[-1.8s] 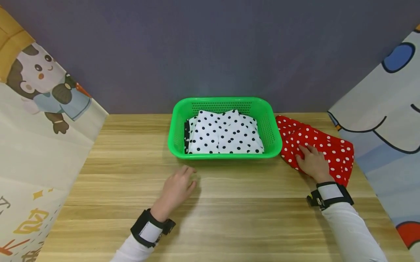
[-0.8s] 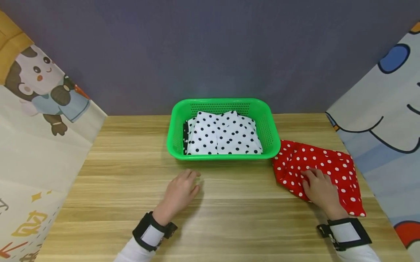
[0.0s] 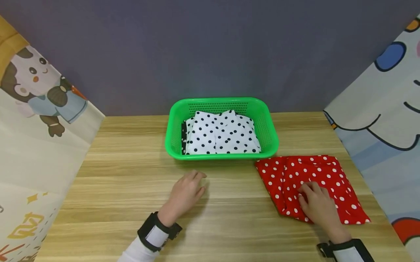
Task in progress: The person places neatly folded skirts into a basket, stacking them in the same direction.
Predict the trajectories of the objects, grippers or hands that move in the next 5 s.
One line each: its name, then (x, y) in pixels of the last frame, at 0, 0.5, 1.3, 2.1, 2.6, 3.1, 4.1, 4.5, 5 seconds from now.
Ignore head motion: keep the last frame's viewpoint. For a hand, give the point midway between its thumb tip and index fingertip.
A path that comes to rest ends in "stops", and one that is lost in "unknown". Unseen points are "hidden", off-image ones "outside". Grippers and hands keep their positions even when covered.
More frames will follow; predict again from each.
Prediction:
folded red polka dot skirt: (310, 187) (297, 189) (273, 191) (252, 195) (236, 196) (229, 196) (222, 197) stops
left hand: (206, 183) (215, 186) (248, 202) (230, 209) (214, 206) (205, 204) (187, 188) stops
right hand: (303, 197) (290, 201) (265, 206) (252, 205) (266, 193) (260, 194) (261, 183) (258, 186) (255, 186)

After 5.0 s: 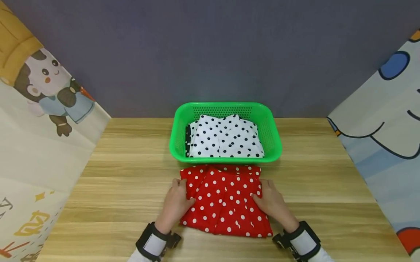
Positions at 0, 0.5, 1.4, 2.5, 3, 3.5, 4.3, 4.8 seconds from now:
folded red polka dot skirt: (225, 201) (226, 201) (228, 205) (230, 169) (232, 150) (233, 141) (232, 128) (230, 129)
left hand: (192, 192) (196, 194) (194, 201) (196, 168) (199, 146) (200, 134) (202, 119) (203, 122)
right hand: (258, 190) (256, 191) (262, 198) (265, 164) (266, 142) (265, 129) (264, 116) (258, 115)

